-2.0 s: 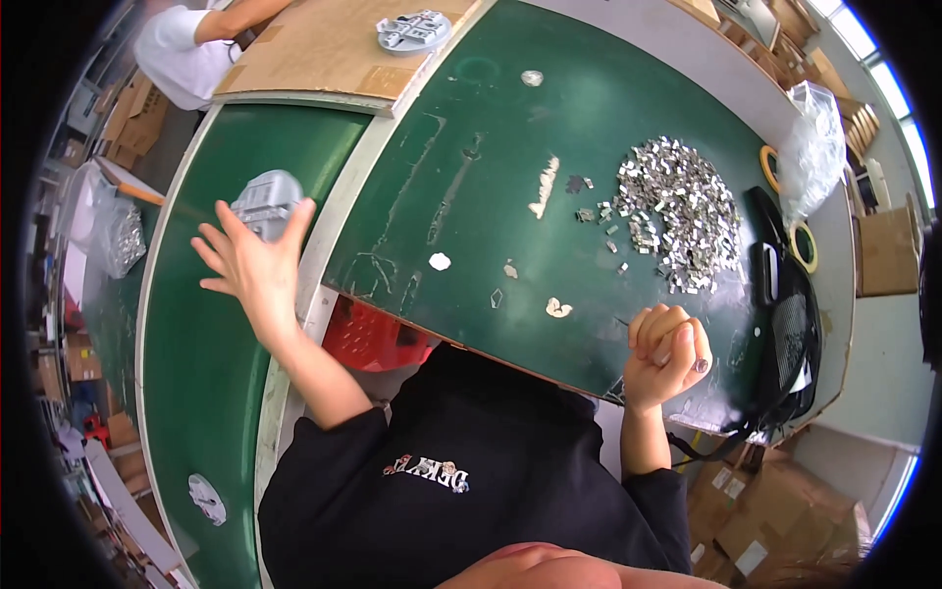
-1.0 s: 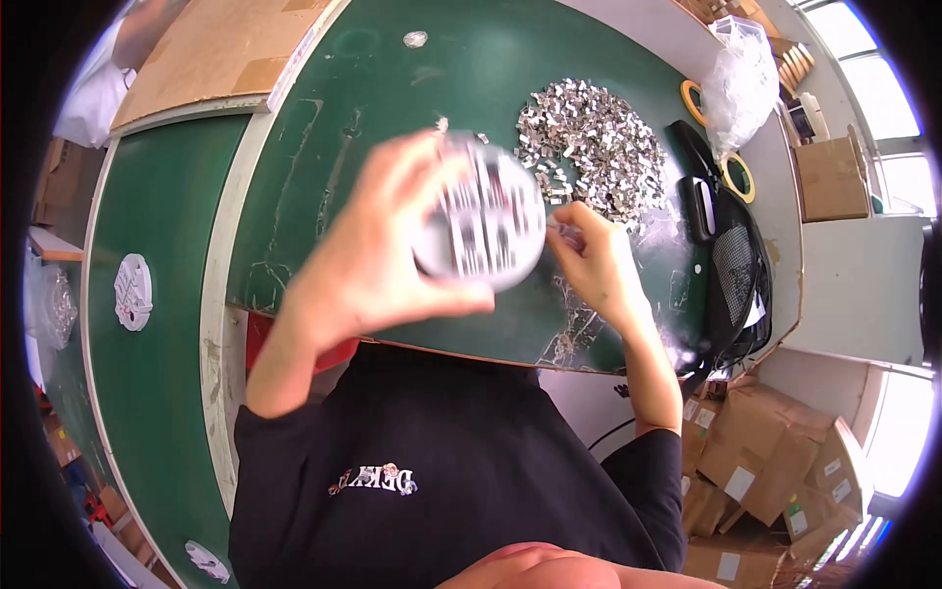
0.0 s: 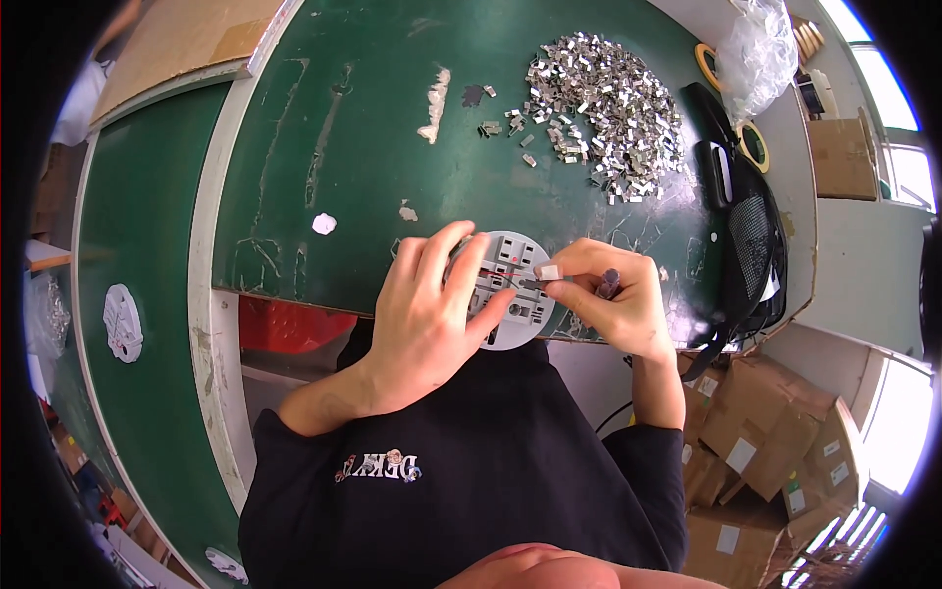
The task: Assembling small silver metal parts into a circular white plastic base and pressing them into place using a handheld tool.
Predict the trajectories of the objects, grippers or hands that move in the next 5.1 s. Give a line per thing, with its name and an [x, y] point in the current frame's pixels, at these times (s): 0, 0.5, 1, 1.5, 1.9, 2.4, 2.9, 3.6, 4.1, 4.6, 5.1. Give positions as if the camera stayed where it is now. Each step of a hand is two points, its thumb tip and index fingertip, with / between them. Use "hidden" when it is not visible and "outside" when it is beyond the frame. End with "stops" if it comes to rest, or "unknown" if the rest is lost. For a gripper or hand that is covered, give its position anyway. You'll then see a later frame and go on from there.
round white plastic base: [503, 290] [508, 293] [503, 296] [504, 296] [500, 297] [496, 297] [496, 298] [510, 291] [509, 291] [495, 262] [495, 268]
small screwdriver-like pressing tool: [602, 283] [593, 271] [582, 295] [586, 273] [566, 294] [534, 317] [529, 308] [603, 281] [587, 277] [568, 171] [603, 246]
small silver metal clip: [548, 272] [551, 258] [536, 282] [541, 260] [525, 273] [510, 280] [511, 276] hidden hidden hidden hidden
small silver metal clip: hidden hidden hidden hidden hidden hidden hidden hidden hidden [544, 157] [542, 224]
left hand: [484, 286]/[493, 247] [501, 281]/[514, 269] stops
right hand: [548, 288]/[548, 277] [548, 280]/[545, 272] [533, 301]/[531, 292] [541, 281]/[540, 275] [528, 288]/[529, 283] [524, 297]/[517, 286] [526, 300]/[515, 288] [616, 235]/[596, 310] [582, 226]/[568, 296] [542, 172]/[544, 164] [532, 251]/[535, 238]

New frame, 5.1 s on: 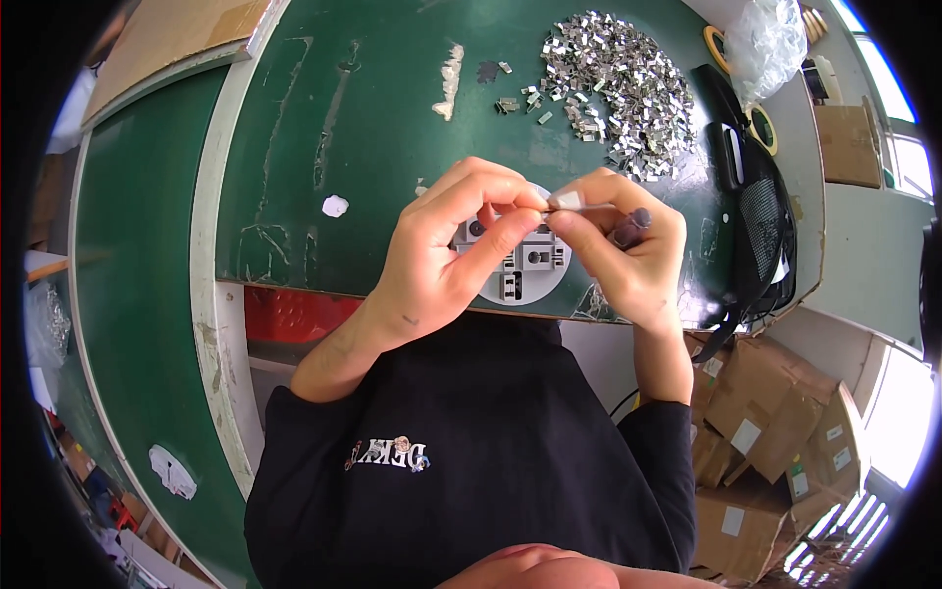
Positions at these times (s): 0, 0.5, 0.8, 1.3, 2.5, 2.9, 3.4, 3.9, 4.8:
round white plastic base: [518, 247] [520, 243] [519, 244] [519, 244] [521, 242] [520, 238] [137, 198] [138, 270] [138, 270]
small screwdriver-like pressing tool: [627, 225] [600, 260] [588, 262] [560, 258] [612, 247] [597, 238] [651, 252] [580, 255] [577, 257]
small silver metal clip: [565, 202] [560, 228] [549, 233] [531, 225] hidden hidden hidden hidden hidden
left hand: [525, 240]/[531, 214] [506, 239]/[518, 229] [507, 240]/[517, 231] [492, 244]/[499, 233] [516, 295]/[510, 188] [509, 298]/[500, 181] [196, 163]/[126, 188] [531, 253]/[547, 210] [524, 261]/[538, 213]
right hand: [555, 229]/[559, 216] [558, 245]/[561, 241] [547, 247]/[552, 244] [552, 246]/[541, 231] [588, 207]/[594, 269] [592, 196]/[579, 267] [667, 224]/[653, 276] [600, 204]/[603, 260] [589, 208]/[600, 258]

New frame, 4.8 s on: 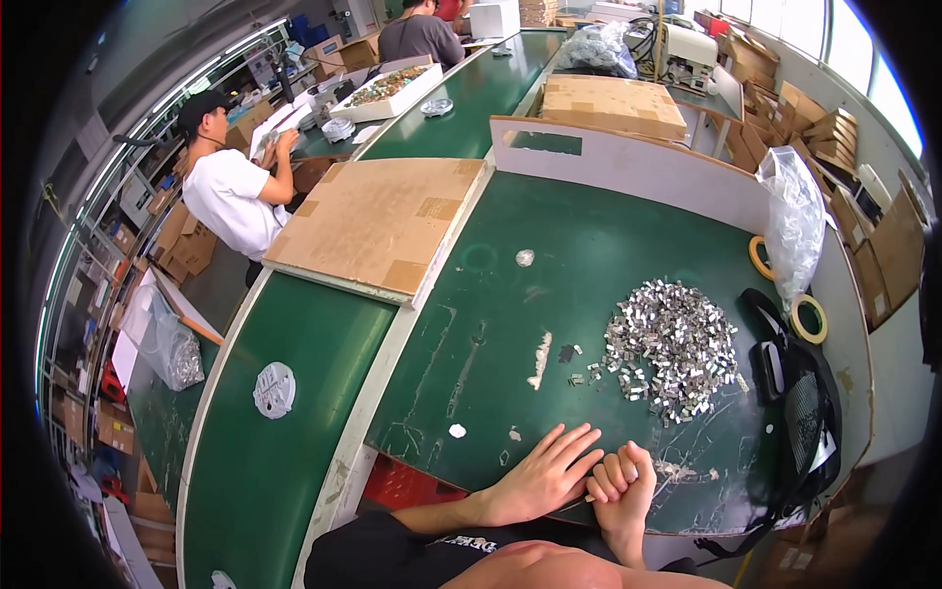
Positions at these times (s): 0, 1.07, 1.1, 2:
left hand: [584, 484]/[597, 450] [610, 434]/[608, 421] [611, 431]/[608, 419] [613, 453]/[608, 439]
right hand: [631, 445]/[636, 482] [455, 428]/[480, 461] [446, 430]/[472, 463] [510, 425]/[529, 459]

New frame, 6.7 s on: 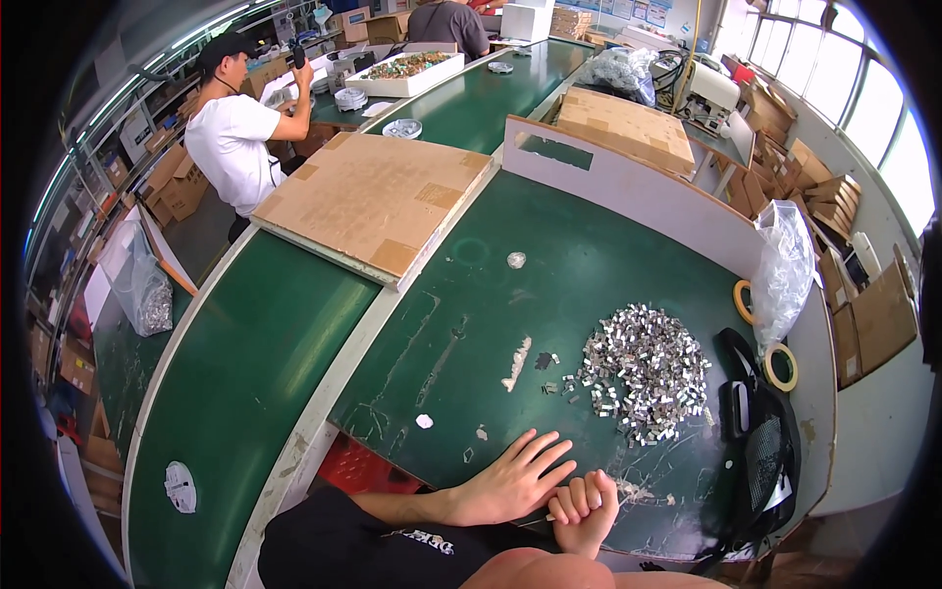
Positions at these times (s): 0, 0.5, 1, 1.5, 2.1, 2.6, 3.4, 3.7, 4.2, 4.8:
round white plastic base: hidden hidden hidden [419, 182] [447, 180] [540, 433] [551, 486] stops
small screwdriver-like pressing tool: hidden hidden [583, 503] [578, 505] [642, 501] [635, 479] [623, 445] [622, 481] stops
small silver metal clip: hidden hidden hidden hidden hidden hidden [591, 429] [586, 473] stops

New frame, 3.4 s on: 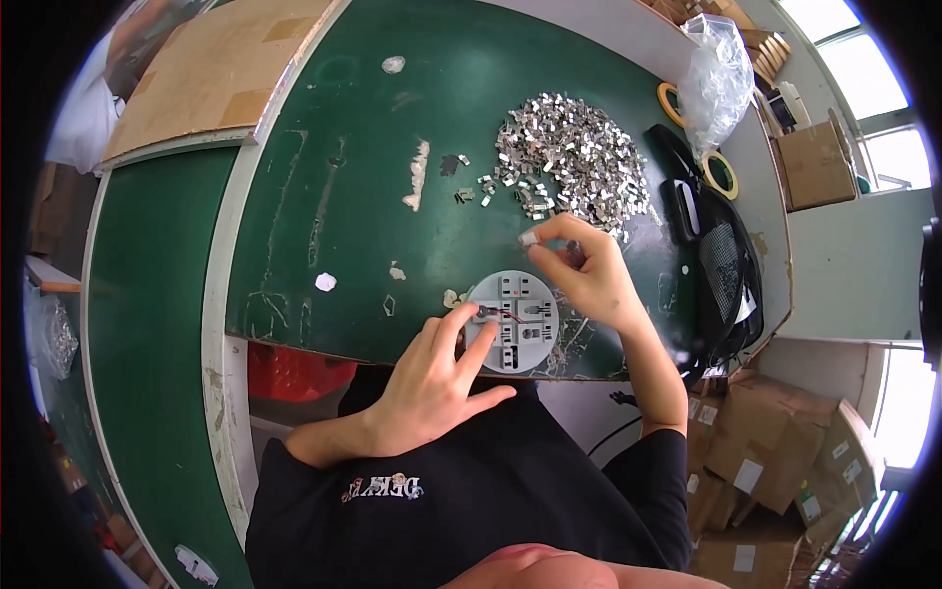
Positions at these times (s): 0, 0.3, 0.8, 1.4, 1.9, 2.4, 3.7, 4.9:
small screwdriver-like pressing tool: [573, 253] [582, 297] [581, 304] [580, 302] [570, 316] [539, 338] [573, 292] [575, 277]
small silver metal clip: [528, 239] [536, 294] [539, 300] [537, 299] [533, 302] [515, 307] hidden hidden
left hand: [495, 377]/[491, 327] [507, 331]/[518, 309] [510, 319]/[517, 309] [510, 318]/[516, 307] [503, 318]/[509, 308] unknown
right hand: [534, 258]/[534, 249] [537, 308]/[534, 301] [539, 315]/[535, 310] [536, 315]/[535, 308] [532, 318]/[535, 311] [534, 327]/[522, 307] [568, 248]/[564, 316] [527, 287]/[523, 280]

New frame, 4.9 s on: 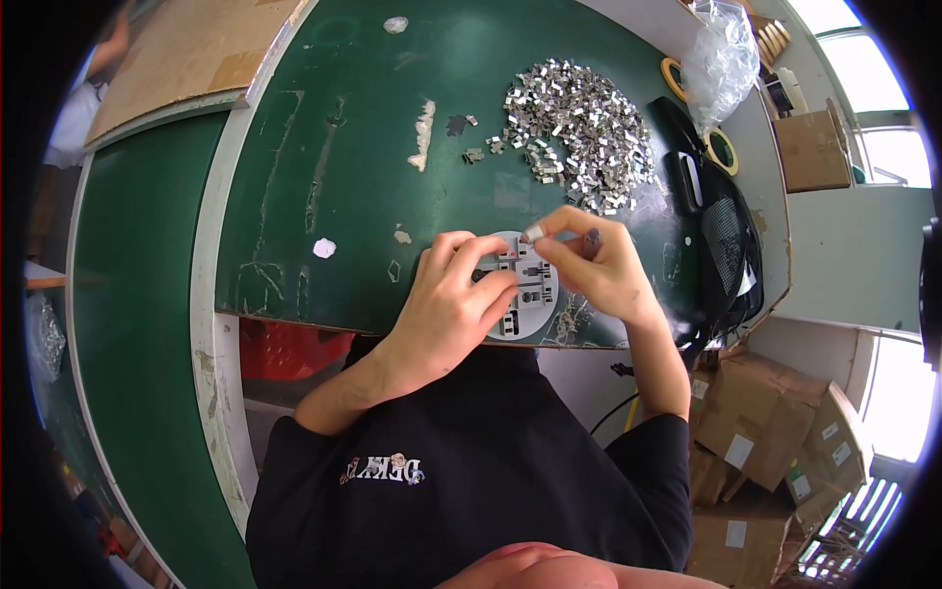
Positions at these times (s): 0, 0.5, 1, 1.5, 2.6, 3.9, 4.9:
round white plastic base: [509, 286] [508, 287] [504, 286] [500, 287] [503, 287] [87, 350] [87, 350]
small screwdriver-like pressing tool: [589, 243] [577, 292] [566, 290] [541, 300] [587, 284] [546, 288] [546, 299]
small silver metal clip: [533, 233] [538, 273] [534, 272] [514, 272] hidden hidden hidden
left hand: [507, 294]/[514, 266] [496, 285]/[500, 280] [492, 286]/[496, 280] [479, 287]/[483, 278] [507, 337]/[499, 234] [502, 290]/[513, 262] [494, 291]/[505, 258]
right hand: [539, 253]/[535, 245] [532, 289]/[541, 284] [528, 290]/[536, 282] [526, 300]/[519, 276] [587, 251]/[575, 310] [559, 247]/[563, 298] [556, 254]/[564, 302]

